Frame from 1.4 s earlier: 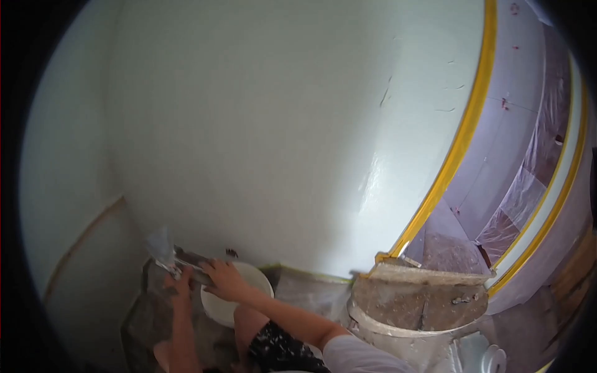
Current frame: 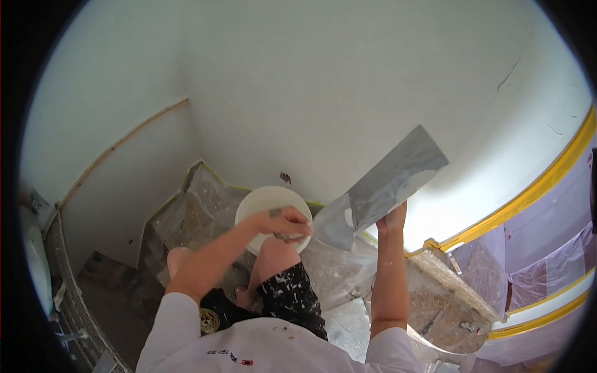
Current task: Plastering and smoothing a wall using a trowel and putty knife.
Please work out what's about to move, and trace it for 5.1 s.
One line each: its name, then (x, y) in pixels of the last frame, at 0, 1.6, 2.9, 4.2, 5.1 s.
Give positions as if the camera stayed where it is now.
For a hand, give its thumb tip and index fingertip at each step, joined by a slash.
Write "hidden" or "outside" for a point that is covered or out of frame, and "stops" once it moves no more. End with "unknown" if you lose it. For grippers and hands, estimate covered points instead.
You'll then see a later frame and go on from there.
rectangular steel plastering trowel: (396, 177) (362, 226) (355, 266) (575, 121) (501, 195)
wide triangular putty knife: (331, 226) (328, 215) (315, 204) (264, 185) (264, 181)
left hand: (311, 228)/(307, 236) (302, 224)/(300, 232) (295, 219)/(290, 225) (250, 197)/(249, 203) (251, 194)/(254, 202)
right hand: (390, 187)/(391, 181) (356, 224)/(359, 221) (369, 258)/(357, 254) (581, 121)/(582, 129) (508, 198)/(516, 207)

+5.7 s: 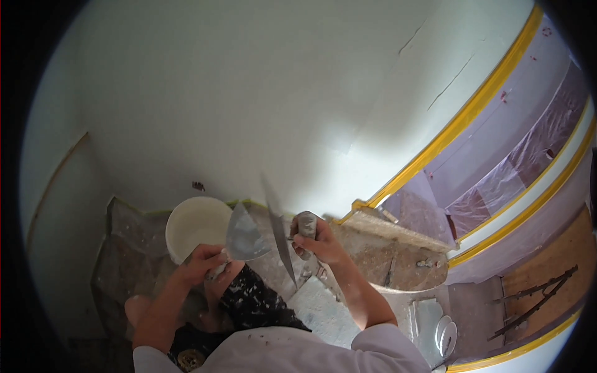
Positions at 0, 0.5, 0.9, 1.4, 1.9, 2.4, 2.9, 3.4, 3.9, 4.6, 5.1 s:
rectangular steel plastering trowel: (282, 233) (323, 238) (308, 256) (288, 255) (430, 148) (460, 115) (402, 162) (361, 204) (277, 258) (492, 67) (467, 92)
wide triangular putty knife: (243, 238) (235, 219) (230, 217) (237, 224) (222, 219) (219, 217) (216, 218) (214, 216) (249, 247) (190, 223) (193, 224)
left hand: (223, 255)/(228, 261) (221, 244)/(225, 249) (218, 243)/(221, 246) (215, 248)/(211, 234) (212, 239)/(212, 248) (207, 238)/(209, 244) (206, 238)/(209, 243) (201, 237)/(207, 242) (228, 262)/(232, 267) (181, 244)/(187, 246) (182, 243)/(188, 246)
right hand: (299, 236)/(298, 226) (306, 249)/(300, 246) (293, 253)/(285, 250) (294, 246)/(283, 242) (454, 141)/(442, 148) (477, 98)/(469, 113) (413, 158)/(418, 168) (370, 203)/(374, 207) (308, 247)/(294, 249) (508, 63)/(500, 70) (483, 88)/(473, 97)

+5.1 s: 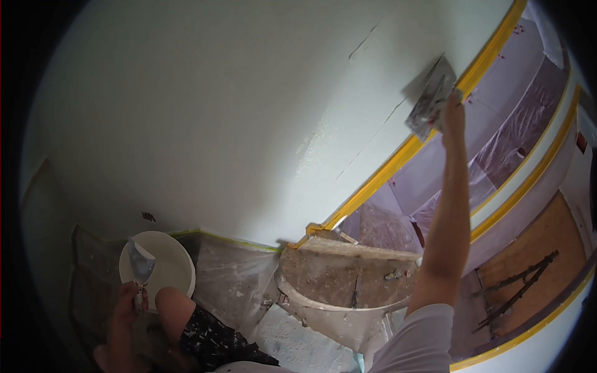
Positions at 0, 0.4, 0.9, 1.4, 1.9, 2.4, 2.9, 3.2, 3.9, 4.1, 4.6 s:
rectangular steel plastering trowel: (432, 98) (376, 160) (313, 223) (260, 263) (300, 235) (331, 198) (215, 173) (151, 163) (172, 249) (256, 185) (448, 23)
wide triangular putty knife: (141, 264) (146, 264) (148, 265) (181, 291) (148, 276) (156, 277) (117, 261) (84, 251) (118, 248) (103, 247) (72, 243)
left hand: (134, 285)/(140, 287) (139, 285)/(146, 289) (138, 286)/(145, 292) (165, 306)/(171, 309) (141, 298)/(151, 302) (146, 303)/(155, 307) (115, 293)/(126, 296) (87, 286)/(99, 290) (117, 277)/(126, 285) (102, 276)/(110, 278) (78, 272)/(82, 270)
right hand: (451, 92)/(439, 102) (388, 162)/(389, 168) (316, 232)/(320, 233) (270, 275)/(267, 274) (298, 241)/(299, 239) (324, 209)/(328, 204) (205, 184)/(216, 184) (146, 178)/(161, 177) (190, 246)/(194, 238) (264, 185)/(274, 181) (457, 26)/(468, 27)

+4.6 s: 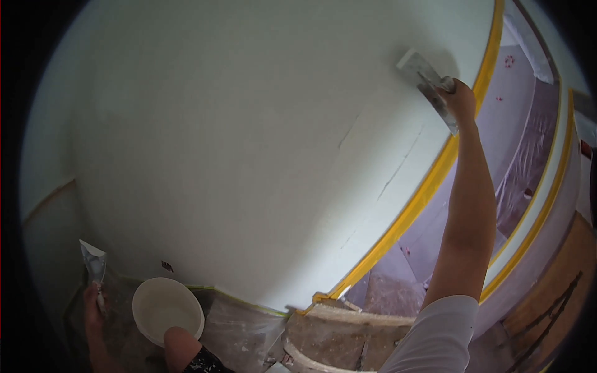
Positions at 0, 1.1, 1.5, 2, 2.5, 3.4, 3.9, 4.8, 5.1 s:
rectangular steel plastering trowel: (429, 89) (393, 142) (355, 191) (306, 265) (312, 294) (436, 121) (353, 147) (263, 276) (206, 299)
wide triangular putty knife: (94, 263) (124, 258) (129, 265) (119, 279) (219, 309) (152, 292) (147, 293) (187, 305) (158, 281)
left hand: (94, 286)/(98, 287) (121, 277)/(128, 279) (125, 284)/(133, 287) (117, 298)/(126, 300) (198, 325)/(201, 331) (145, 312)/(153, 318) (144, 313)/(150, 317) (172, 321)/(176, 329) (144, 300)/(152, 308)
right hand: (437, 89)/(447, 86) (402, 145)/(413, 141) (373, 205)/(378, 199) (323, 274)/(322, 271) (305, 303)/(301, 294) (443, 122)/(442, 131) (365, 155)/(372, 147) (260, 284)/(259, 275) (208, 294)/(210, 288)

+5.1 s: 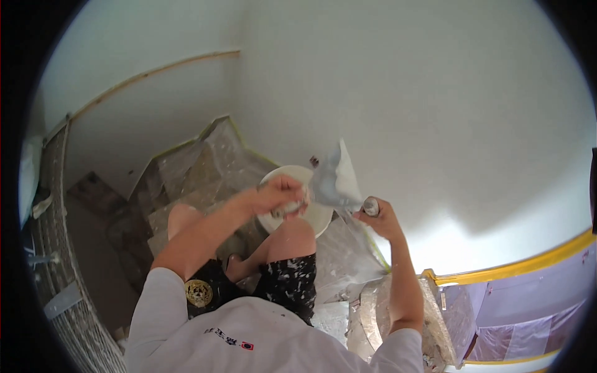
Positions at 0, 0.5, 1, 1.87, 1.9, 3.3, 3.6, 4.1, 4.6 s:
rectangular steel plastering trowel: (354, 219) (299, 209) (307, 224) (378, 209) (385, 211) (574, 158) hidden (533, 149) (417, 206)
wide triangular putty knife: (331, 182) (248, 127) (245, 123) (278, 155) (287, 163) (288, 156) (274, 149) (267, 142) (254, 140)
left hand: (301, 194)/(303, 204) (227, 151)/(237, 160) (222, 148)/(233, 158) (247, 167)/(252, 176) (254, 174)/(259, 183) (264, 169)/(265, 158) (254, 163)/(254, 154) (258, 165)/(257, 161) (247, 164)/(248, 161)
right hand: (361, 216)/(365, 211) (299, 203)/(299, 192) (296, 221)/(295, 221) (379, 218)/(383, 214) (383, 219)/(388, 213) (573, 172)/(568, 163) unknown

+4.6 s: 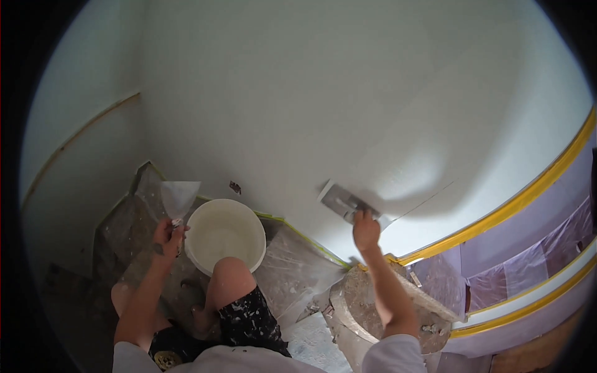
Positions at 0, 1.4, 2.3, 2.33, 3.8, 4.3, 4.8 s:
rectangular steel plastering trowel: (353, 207) (322, 266) (486, 23) (477, 26) (380, 220) (307, 250) (244, 222)
wide triangular putty knife: (178, 200) (309, 254) (212, 219) (212, 221) (273, 245) (252, 235) (220, 226)
left hand: (180, 225)/(179, 222) (282, 249)/(286, 241) (199, 241)/(196, 231) (199, 241)/(196, 232) (245, 260)/(251, 269) (229, 254)/(238, 263) (213, 241)/(217, 249)
right hand: (361, 218)/(362, 216) (314, 264)/(296, 259) (492, 21)/(501, 27) (485, 23)/(495, 26) (375, 226)/(366, 209) (300, 235)/(305, 234) (241, 248)/(252, 230)

